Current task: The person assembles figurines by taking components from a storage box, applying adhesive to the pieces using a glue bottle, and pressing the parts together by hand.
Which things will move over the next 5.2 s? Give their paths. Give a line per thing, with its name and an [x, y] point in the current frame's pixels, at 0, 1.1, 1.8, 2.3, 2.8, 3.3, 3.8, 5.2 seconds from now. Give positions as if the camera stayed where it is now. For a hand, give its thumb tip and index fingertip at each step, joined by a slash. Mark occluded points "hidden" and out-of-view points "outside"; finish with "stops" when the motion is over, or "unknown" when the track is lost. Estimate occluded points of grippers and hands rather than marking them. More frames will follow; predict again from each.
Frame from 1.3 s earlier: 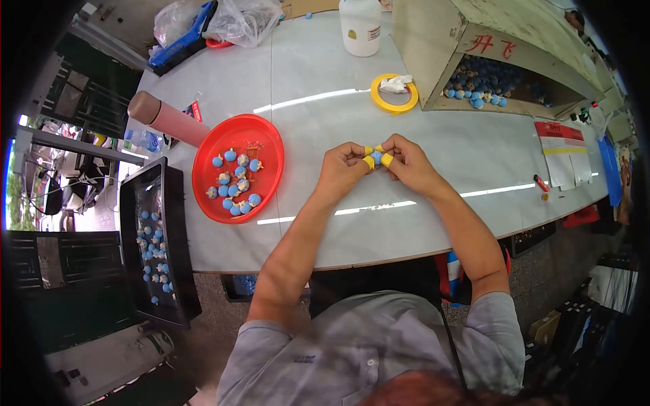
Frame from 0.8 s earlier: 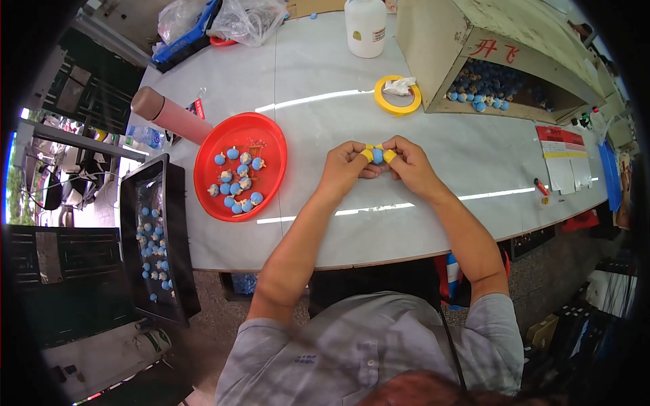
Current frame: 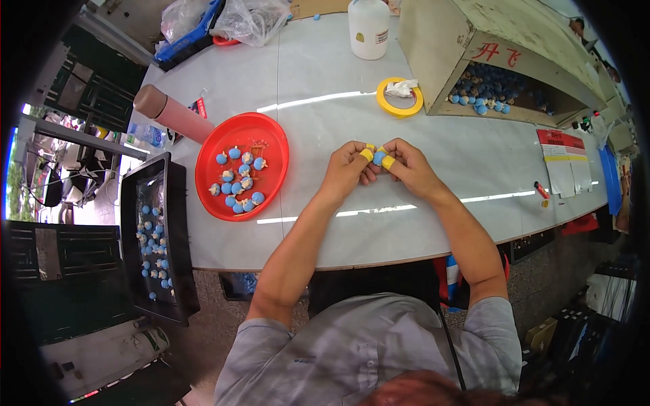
blue-haired figurine head: [378, 157] [371, 156] [258, 165] [262, 169] [267, 173] stops
blue-haired figurine head: hidden hidden hidden [475, 106] [393, 173] [372, 169] [365, 172] [371, 181]
small translucent glue bottle: hidden hidden hidden hidden [547, 209] [546, 206] [545, 204] [414, 163]
left hand: [370, 149]/[375, 151] [367, 147]/[373, 148] [266, 168]/[255, 157] [299, 175]/[287, 158] [385, 181]/[376, 165] [374, 166]/[374, 162] [367, 166]/[372, 167] [374, 181]/[378, 171]
right hand: [383, 159]/[381, 154] [389, 147]/[391, 137] [401, 137]/[398, 131] [475, 112]/[484, 102] [404, 180]/[405, 162] [512, 195]/[531, 192] [536, 193]/[545, 197] [404, 165]/[410, 150]

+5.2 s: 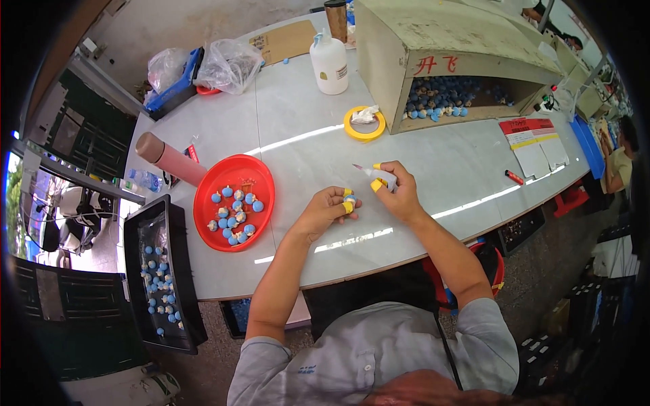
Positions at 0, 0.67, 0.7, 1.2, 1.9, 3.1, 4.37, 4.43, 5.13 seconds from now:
small translucent glue bottle: [382, 178] [381, 198] [381, 198] [378, 198] [378, 201] [378, 203] [392, 188] [396, 183] [501, 177]
right hand: [376, 182]/[380, 169] [378, 199]/[377, 189] [377, 199]/[377, 189] [372, 200]/[374, 191] [374, 203]/[376, 193] [373, 204]/[375, 195] [385, 190]/[388, 181] [390, 186]/[393, 176] [495, 173]/[503, 169]

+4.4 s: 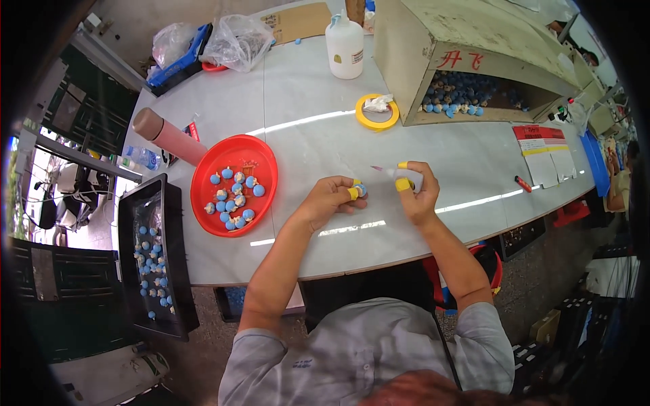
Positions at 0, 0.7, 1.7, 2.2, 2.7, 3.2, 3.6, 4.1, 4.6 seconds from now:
blue-haired figurine head: [362, 190] [360, 191] [356, 182] [352, 172] [353, 171] [358, 172] stops
small translucent glue bottle: [407, 178] [510, 181] stops
small blue figurine hair piece: hidden hidden [456, 111] [361, 170] stops
left hand: [357, 190]/[361, 187] [361, 191]/[362, 182] [356, 184]/[357, 175] [351, 174]/[351, 165] [353, 172]/[353, 166] [354, 174]/[358, 166] [356, 175]/[360, 168] stops
right hand: [400, 180]/[404, 170] [503, 177]/[512, 173] [448, 115]/[453, 107] [363, 168]/[360, 162] [365, 171]/[363, 159] [368, 170]/[366, 160] [368, 176]/[365, 164] [371, 175]/[367, 164] [372, 173]/[367, 164]

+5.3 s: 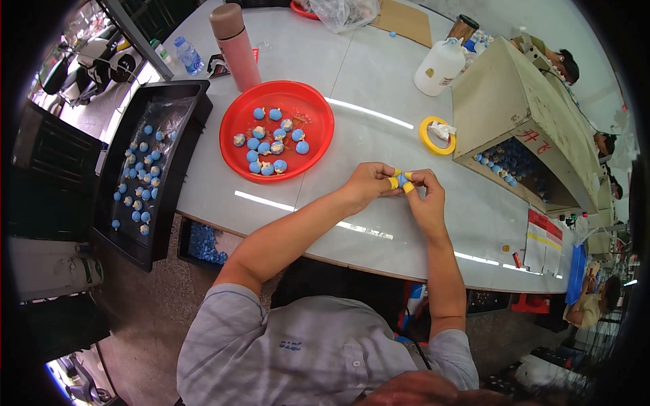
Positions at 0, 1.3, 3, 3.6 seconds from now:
right hand: [409, 185]/[411, 177] [398, 173]/[397, 182] [409, 172]/[405, 174] [410, 185]/[407, 183]

